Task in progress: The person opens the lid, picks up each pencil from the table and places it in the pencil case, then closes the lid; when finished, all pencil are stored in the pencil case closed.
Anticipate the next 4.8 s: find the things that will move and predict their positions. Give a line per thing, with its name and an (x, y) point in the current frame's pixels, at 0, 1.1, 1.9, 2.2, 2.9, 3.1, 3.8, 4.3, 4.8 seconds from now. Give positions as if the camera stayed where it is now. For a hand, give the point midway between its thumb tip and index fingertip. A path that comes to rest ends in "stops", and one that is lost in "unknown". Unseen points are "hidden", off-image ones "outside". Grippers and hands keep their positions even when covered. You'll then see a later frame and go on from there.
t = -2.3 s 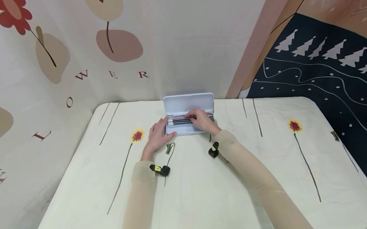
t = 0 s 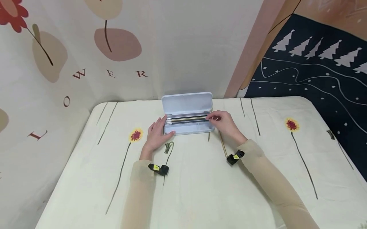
tan pencil with white eraser: (222, 141) (222, 141) (225, 139) (230, 137) (236, 129) (238, 129) (237, 129) (232, 128) (223, 127)
right hand: (204, 119) (216, 128) (213, 132) (217, 130) (223, 128) (225, 127) (223, 127) (219, 126) (209, 125)

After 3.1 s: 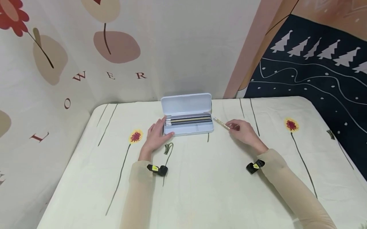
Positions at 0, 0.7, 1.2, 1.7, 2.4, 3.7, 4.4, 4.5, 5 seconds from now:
tan pencil with white eraser: (232, 131) (230, 130) (225, 128) (215, 128) (202, 124) (190, 122) stops
right hand: (224, 128) (222, 127) (218, 127) (208, 126) (193, 123) (181, 123) stops

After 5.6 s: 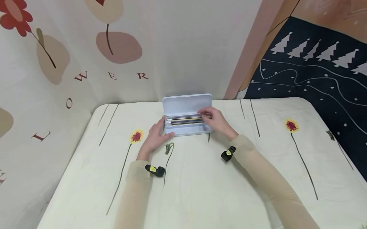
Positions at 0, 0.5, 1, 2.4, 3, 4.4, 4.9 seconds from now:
left hand: (163, 124) (159, 112) (160, 108) (163, 117) (166, 121) (168, 125) (168, 125)
right hand: (196, 115) (208, 103) (206, 101) (206, 116) (203, 119) (192, 122) (191, 123)

